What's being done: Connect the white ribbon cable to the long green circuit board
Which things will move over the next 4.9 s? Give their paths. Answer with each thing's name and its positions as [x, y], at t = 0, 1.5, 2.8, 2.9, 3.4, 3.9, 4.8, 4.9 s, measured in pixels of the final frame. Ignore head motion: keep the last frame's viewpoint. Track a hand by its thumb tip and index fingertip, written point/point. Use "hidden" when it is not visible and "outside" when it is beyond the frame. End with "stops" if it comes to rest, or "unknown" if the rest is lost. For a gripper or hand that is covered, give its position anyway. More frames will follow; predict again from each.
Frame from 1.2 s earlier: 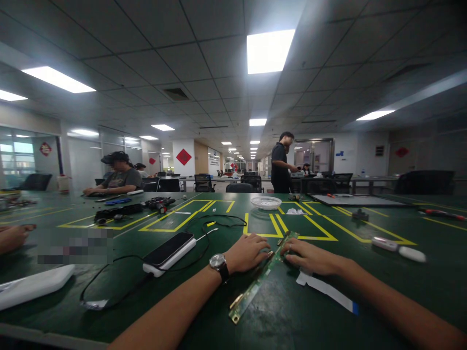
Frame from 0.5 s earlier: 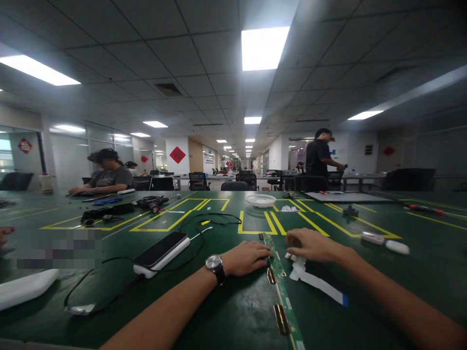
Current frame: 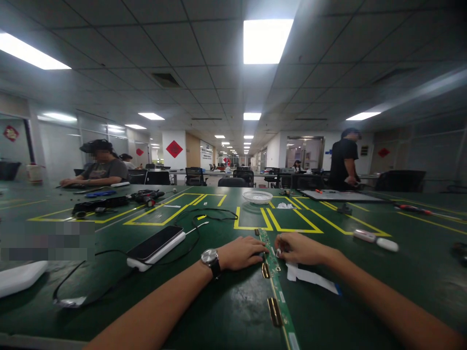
long green circuit board: [274, 272] [270, 270] [270, 240] [271, 239] [272, 240] [272, 240] [281, 273] [282, 275]
white ribbon cable with blue tip: [312, 277] [312, 269] [319, 268] stops
left hand: [264, 261]/[271, 254] [263, 253]/[270, 248] [258, 250]/[262, 244] stops
right hand: [282, 257]/[278, 252] [278, 252]/[272, 250] [293, 242]/[291, 236] [293, 242]/[291, 236] [295, 250]/[291, 236] [292, 238]/[289, 233] [274, 252]/[274, 257] [277, 245]/[277, 249]

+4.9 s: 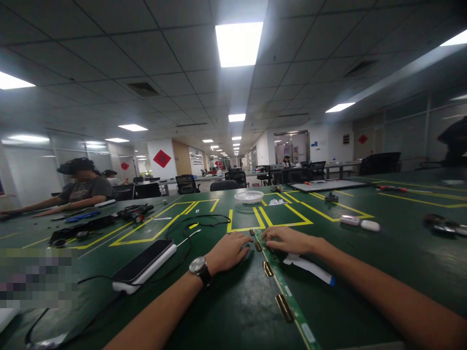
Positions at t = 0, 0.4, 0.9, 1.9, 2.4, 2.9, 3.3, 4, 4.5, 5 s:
long green circuit board: [275, 270] [275, 270] [275, 269] [273, 270] [273, 269] [270, 253] [268, 244] [268, 244] [257, 263] [283, 271]
white ribbon cable with blue tip: [310, 267] [310, 266] [307, 265] [301, 257] [303, 255] [314, 264] stops
left hand: [249, 249]/[254, 244] [258, 259]/[266, 251] [259, 261]/[268, 253] [258, 260]/[267, 253] [258, 258]/[266, 249] [255, 252]/[260, 248] [257, 256]/[261, 253] [256, 256]/[261, 253] [253, 248]/[258, 242] [256, 254]/[261, 246]
right hand: [267, 242]/[269, 246] [287, 251]/[281, 243] [281, 252]/[275, 248] [277, 250]/[271, 247] [278, 242]/[271, 243] unknown

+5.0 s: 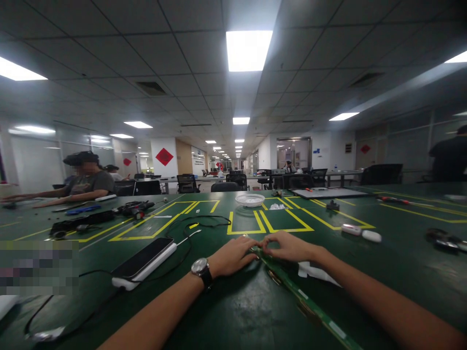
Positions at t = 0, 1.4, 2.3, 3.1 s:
white ribbon cable with blue tip: [318, 273] [300, 270] [296, 268] [294, 264]
left hand: [257, 258]/[262, 250] [259, 265]/[267, 257] stops
right hand: [269, 250]/[267, 253] [281, 258]/[274, 252] [277, 256]/[273, 254] [275, 258]/[270, 254]

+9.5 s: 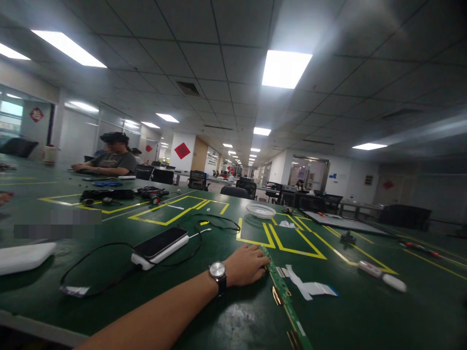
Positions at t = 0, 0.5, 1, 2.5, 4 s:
long green circuit board: [282, 290] [282, 291] [283, 295] [281, 266] [282, 295]
left hand: [265, 272]/[269, 266] [265, 270]/[271, 266] [267, 270]/[271, 266] [274, 284]/[282, 275] [269, 277]/[277, 271]

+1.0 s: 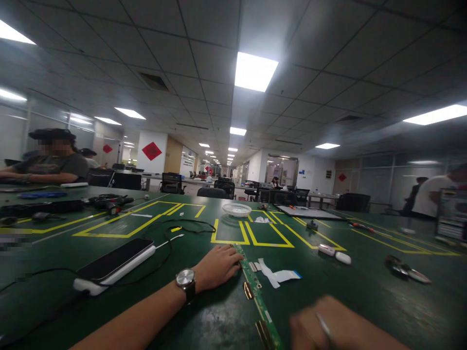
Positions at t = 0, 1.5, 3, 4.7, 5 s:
long green circuit board: [253, 287] [252, 260] [252, 288] [249, 287] [249, 284]
white ribbon cable with blue tip: [279, 276] [279, 276] [279, 276] [270, 279] [281, 280]
left hand: [238, 267]/[243, 262] [244, 279]/[252, 268] [240, 273]/[248, 265] [239, 278]/[249, 271] [239, 271]/[248, 261]

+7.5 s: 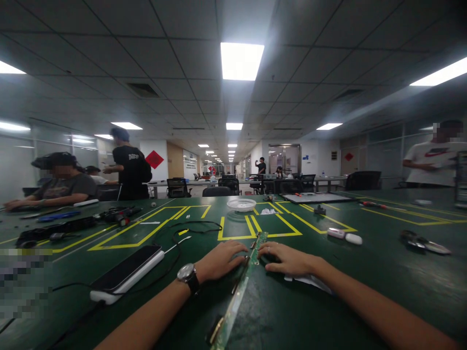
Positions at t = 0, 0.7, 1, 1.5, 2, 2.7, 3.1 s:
long green circuit board: [245, 275] [261, 281] [260, 281] [259, 281] [258, 278] [251, 255] [255, 251]
white ribbon cable with blue tip: [310, 281] [300, 275] [287, 273] [274, 270] [279, 270] stops
left hand: [247, 259]/[251, 254] [249, 272]/[256, 265] [249, 272]/[257, 265] [247, 272]/[256, 266] [247, 271]/[256, 265] [243, 255]/[246, 252] [244, 265]/[249, 258]
right hand: [267, 269]/[257, 259] [277, 259]/[273, 258] [265, 258]/[262, 257] [261, 256]/[257, 254] [262, 253]/[254, 253] [269, 247]/[267, 242] [268, 253]/[267, 241]

